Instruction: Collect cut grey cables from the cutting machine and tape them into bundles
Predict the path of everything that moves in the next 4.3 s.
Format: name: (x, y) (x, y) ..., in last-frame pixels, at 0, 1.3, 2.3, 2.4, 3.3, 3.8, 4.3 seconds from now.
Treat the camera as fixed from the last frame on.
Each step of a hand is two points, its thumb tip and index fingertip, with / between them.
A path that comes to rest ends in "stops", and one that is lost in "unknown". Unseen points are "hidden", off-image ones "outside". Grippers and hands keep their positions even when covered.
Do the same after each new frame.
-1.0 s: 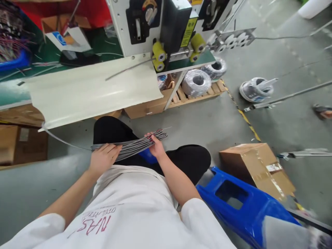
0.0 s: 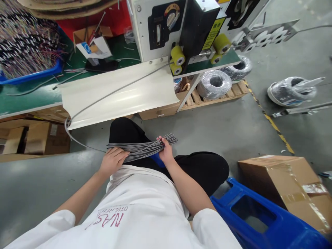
single cut grey cable: (104, 98) (116, 117) hidden hidden hidden hidden hidden
single cut grey cable: hidden hidden (115, 102) (115, 102) (115, 102) (114, 101) (119, 112)
left hand: (126, 155)/(129, 154) (116, 121)/(117, 118) (128, 154)/(130, 152) (129, 154)/(131, 151) (134, 127)/(139, 122) (137, 102)/(129, 82) (132, 113)/(129, 103)

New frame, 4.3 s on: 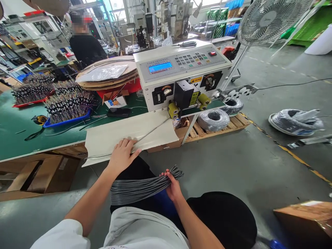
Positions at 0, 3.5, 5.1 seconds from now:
left hand: (139, 151)/(137, 142) outside unknown

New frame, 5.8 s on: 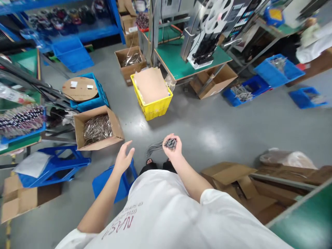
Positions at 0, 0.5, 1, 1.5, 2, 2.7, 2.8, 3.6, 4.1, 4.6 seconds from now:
bundle of grey cables: (165, 145) (176, 142) (255, 120) (210, 133) (177, 145) (248, 119) (251, 119) (174, 147) (222, 127) (224, 129)
left hand: (134, 149)/(132, 141) (153, 146)/(156, 145) (173, 128)/(179, 125) (164, 141)/(168, 136) (147, 151)/(151, 148) (167, 127)/(174, 125) (177, 121)/(182, 119) (142, 152)/(147, 149) (165, 131)/(171, 130) (186, 130)/(189, 128)
right hand: (172, 136)/(174, 134) (193, 131)/(196, 130) (209, 123)/(211, 123) (213, 129)/(216, 127) (194, 134)/(196, 132) (204, 122)/(206, 121) (197, 125)/(199, 125) (194, 135)/(194, 133) (212, 125)/(214, 124) (216, 130)/(217, 129)

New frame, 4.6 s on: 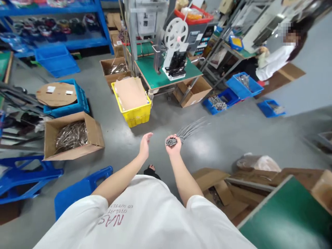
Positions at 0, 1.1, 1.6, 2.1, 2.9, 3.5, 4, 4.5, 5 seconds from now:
bundle of grey cables: (182, 135) (233, 218) outside outside outside (290, 245) (301, 248) outside outside
right hand: (175, 136)/(177, 135) outside outside unknown

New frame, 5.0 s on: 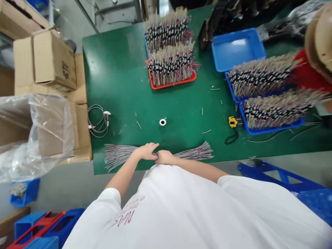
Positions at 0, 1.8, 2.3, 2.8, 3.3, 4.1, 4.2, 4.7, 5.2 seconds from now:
bundle of grey cables: (157, 156) (157, 168) (153, 161) (157, 163) (159, 161) (159, 161) (159, 160) (160, 160) (161, 157)
white tape roll: (163, 122) (154, 162) (153, 150) (156, 151) (159, 151) (163, 153) (160, 148) (159, 152) (159, 151)
left hand: (157, 151)/(158, 142) (147, 169)/(152, 170) (146, 162)/(146, 160) unknown
right hand: (157, 162)/(158, 159) (158, 172)/(157, 167) (157, 167)/(158, 160) (158, 170)/(159, 164) (162, 169)/(160, 163) (161, 168)/(162, 163) (161, 167)/(162, 161) (162, 163)/(162, 159) (163, 162)/(164, 157)

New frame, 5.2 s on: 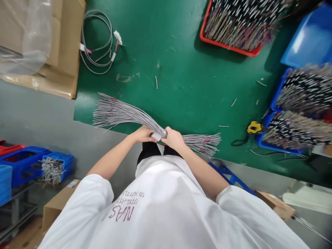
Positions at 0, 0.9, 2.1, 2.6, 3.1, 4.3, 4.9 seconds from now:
bundle of grey cables: (162, 132) (165, 134) (162, 128) (165, 128) (165, 128) (164, 130) (166, 125)
white tape roll: (162, 126) (167, 123) (162, 122) (164, 121) (164, 127) (164, 124) (165, 120)
right hand: (163, 138)/(165, 133) (163, 139)/(164, 133) (164, 134)/(167, 121) (165, 133)/(164, 123) (164, 134)/(166, 130) (164, 135)/(167, 131) (165, 130)/(168, 127)

